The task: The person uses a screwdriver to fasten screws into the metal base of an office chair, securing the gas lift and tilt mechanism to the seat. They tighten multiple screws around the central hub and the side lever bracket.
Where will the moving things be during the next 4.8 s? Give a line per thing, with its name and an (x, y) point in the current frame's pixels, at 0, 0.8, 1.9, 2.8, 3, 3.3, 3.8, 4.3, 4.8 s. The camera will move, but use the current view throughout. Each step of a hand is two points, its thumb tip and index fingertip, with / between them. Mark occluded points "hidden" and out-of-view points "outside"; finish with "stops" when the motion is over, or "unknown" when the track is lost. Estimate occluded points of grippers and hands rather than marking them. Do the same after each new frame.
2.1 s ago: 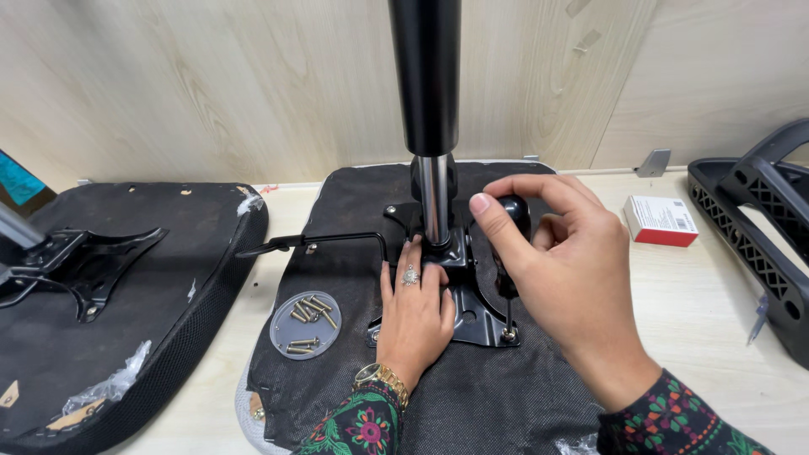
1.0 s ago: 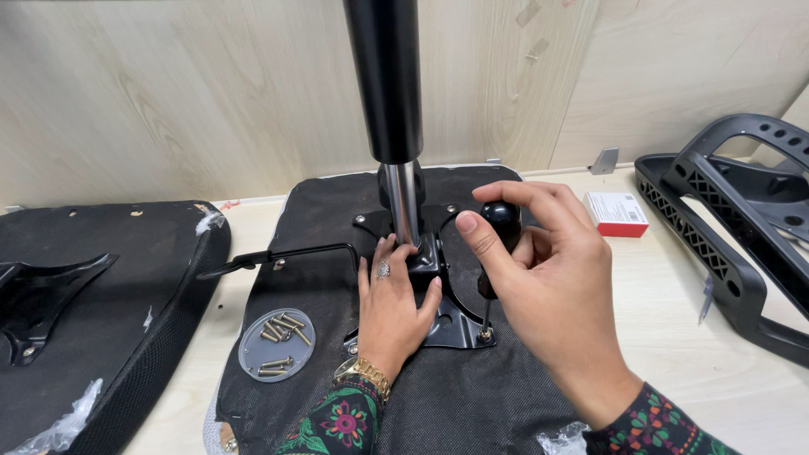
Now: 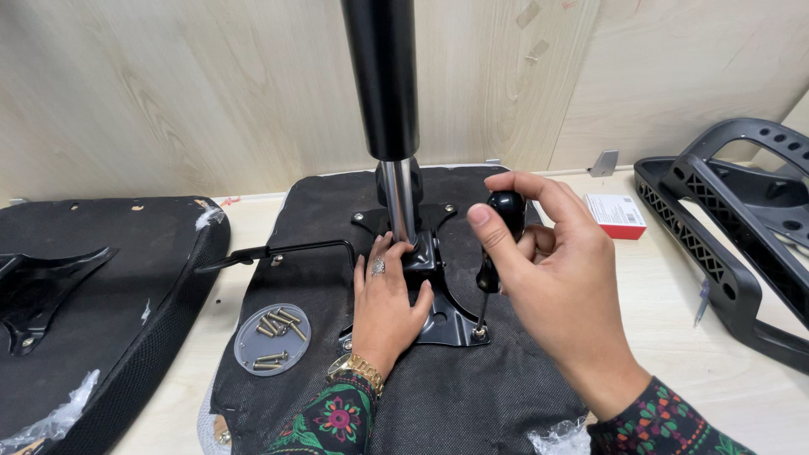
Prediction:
black-handled screwdriver: (494, 253) (491, 255) (496, 246) (500, 246) (497, 255) (488, 255) (483, 252) (475, 250) (481, 250)
left hand: (427, 282)/(405, 243) (423, 283)/(407, 243) (420, 283)/(406, 242) (418, 272)/(406, 245) (420, 266)/(405, 246) stops
right hand: (478, 215)/(490, 190) (482, 225)/(496, 174) (492, 215)/(496, 185) (497, 211)/(502, 183) (487, 220)/(495, 202) (485, 214)/(480, 196) (473, 212)/(469, 191) (451, 211)/(460, 191) (464, 212)/(470, 182)

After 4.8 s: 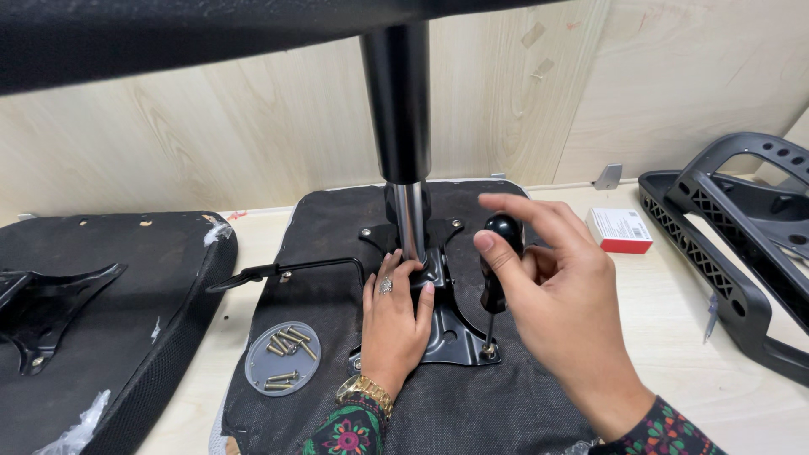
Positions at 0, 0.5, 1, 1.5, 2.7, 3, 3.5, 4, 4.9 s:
black-handled screwdriver: (497, 276) (501, 279) (506, 283) (496, 285) (501, 278) (502, 283) (491, 279) (478, 281) (493, 282)
left hand: (429, 285)/(415, 265) (429, 285)/(416, 264) (434, 290)/(416, 264) (480, 340)/(472, 325) (426, 311)/(423, 291) (423, 299)/(396, 264) (417, 296)/(398, 269) (420, 299)/(399, 273) (417, 305)/(398, 275)
right hand: (480, 238)/(485, 207) (496, 246)/(492, 220) (497, 250)/(499, 220) (479, 251)/(480, 223) (489, 249)/(499, 210) (494, 252)/(503, 222) (486, 252)/(495, 207) (465, 249)/(467, 214) (489, 248)/(489, 214)

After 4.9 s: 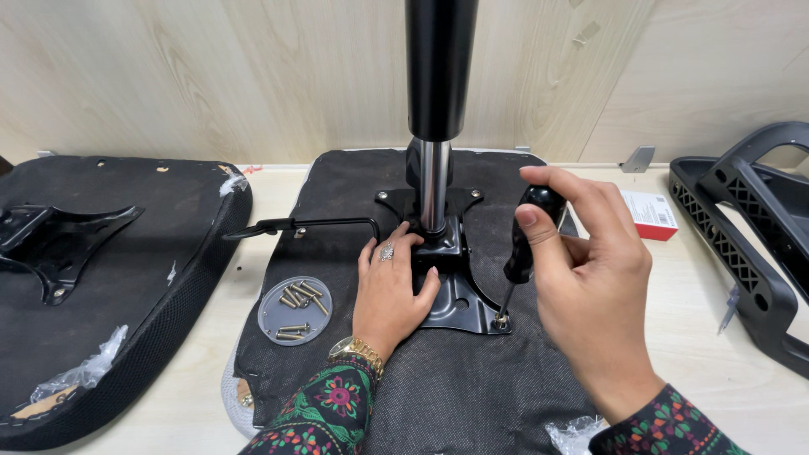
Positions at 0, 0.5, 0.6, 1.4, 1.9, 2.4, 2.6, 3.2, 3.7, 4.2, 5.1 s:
left hand: (433, 270)/(416, 239) (432, 272)/(416, 240) (432, 273)/(416, 241) (431, 273)/(415, 240) (430, 275)/(416, 241) (431, 276)/(417, 241) (431, 274)/(417, 240) (449, 265)/(427, 258) (445, 271)/(427, 261) (439, 273)/(426, 261) (430, 277)/(425, 259)
right hand: (524, 210)/(528, 174) (522, 220)/(540, 180) (523, 216)/(540, 170) (537, 199)/(551, 168) (524, 208)/(543, 173) (543, 193)/(541, 167) (543, 200)/(546, 172) (534, 195)/(542, 177) (520, 208)/(525, 190) (544, 209)/(540, 190) (525, 214)/(529, 177)

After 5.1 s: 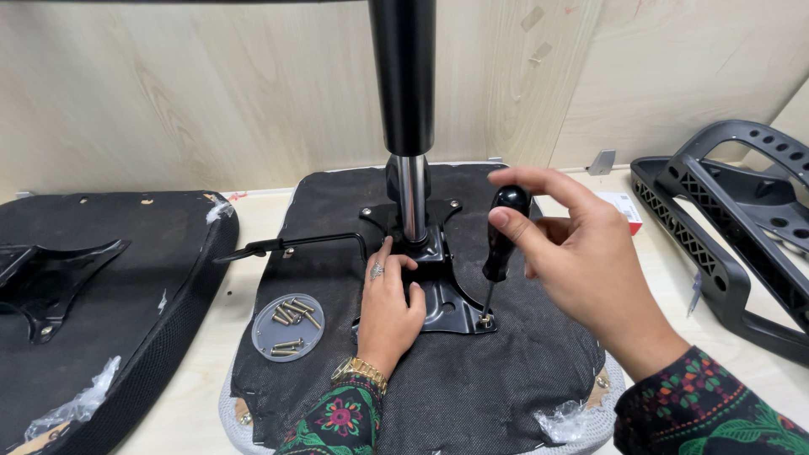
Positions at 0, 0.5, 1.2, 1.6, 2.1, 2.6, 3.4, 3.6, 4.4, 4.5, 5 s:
black-handled screwdriver: (501, 245) (483, 252) (482, 245) (464, 248) (485, 229) (475, 234) (520, 241) (530, 241) (507, 237) (510, 238) (510, 257)
left hand: (414, 284)/(408, 267) (418, 273)/(394, 239) (418, 282)/(393, 243) (419, 283)/(394, 242) (419, 283)/(393, 242) (417, 281)/(393, 242) (414, 281)/(395, 241) (410, 284)/(390, 243) stops
right hand: (491, 214)/(491, 181) (472, 225)/(468, 196) (473, 214)/(466, 187) (437, 223)/(434, 198) (481, 185)/(473, 163) (465, 190)/(459, 167) (517, 184)/(511, 175) (521, 185)/(524, 177) (502, 182)/(493, 159) (509, 185)/(500, 167) (498, 215)/(486, 196)

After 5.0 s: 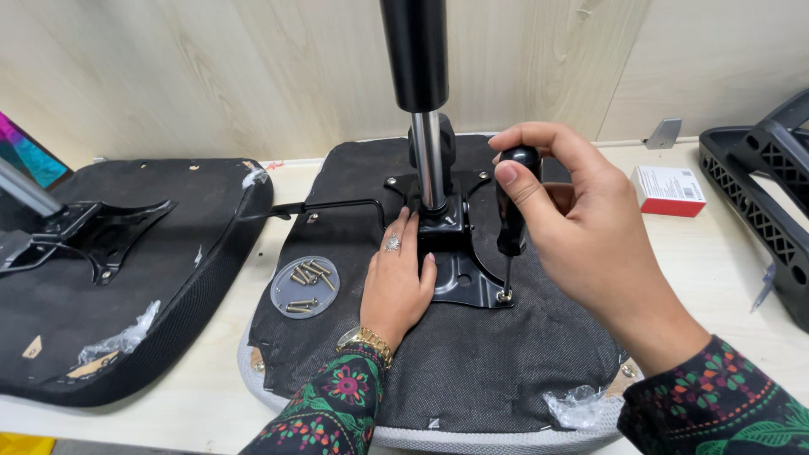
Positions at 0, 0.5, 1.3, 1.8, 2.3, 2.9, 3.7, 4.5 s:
black-handled screwdriver: (513, 215) (511, 205) (509, 202) (507, 209) (504, 199) (508, 210) (500, 200) (515, 213)
right hand: (501, 169)/(493, 150) (508, 154)/(505, 133) (507, 144)/(507, 131) (492, 161)/(493, 138) (490, 148)/(499, 129) (498, 159)/(503, 139) (494, 147)/(500, 117) (514, 157)/(513, 143)

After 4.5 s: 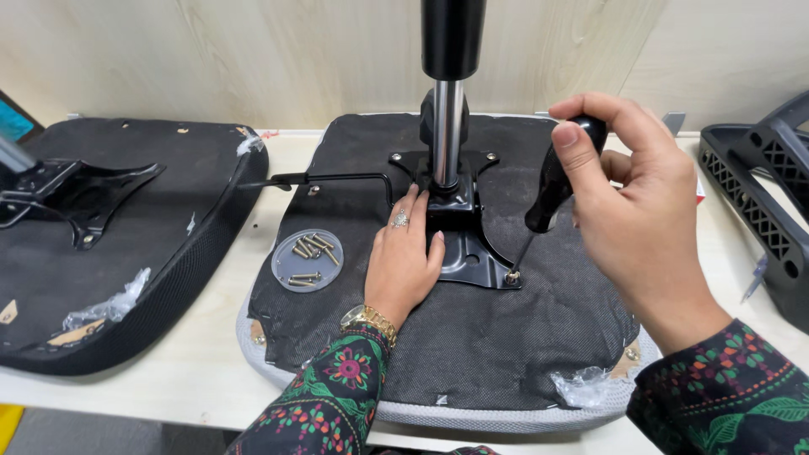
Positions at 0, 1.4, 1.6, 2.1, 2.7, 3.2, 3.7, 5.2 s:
black-handled screwdriver: (552, 190) (518, 191) (523, 188) (517, 193) (506, 201) (521, 197) (509, 199) (517, 193)
left hand: (438, 235)/(421, 192) (356, 215)/(362, 202) (354, 206)/(375, 214) (363, 203)/(394, 226) (374, 221)/(388, 226) (263, 182)/(273, 181) (416, 244)/(409, 253) (389, 238)/(395, 228)
right hand: (560, 131)/(556, 117) (522, 138)/(537, 108) (538, 126)/(538, 92) (525, 149)/(529, 110) (503, 175)/(522, 130) (509, 170)/(539, 124) (498, 171)/(527, 126) (512, 154)/(524, 125)

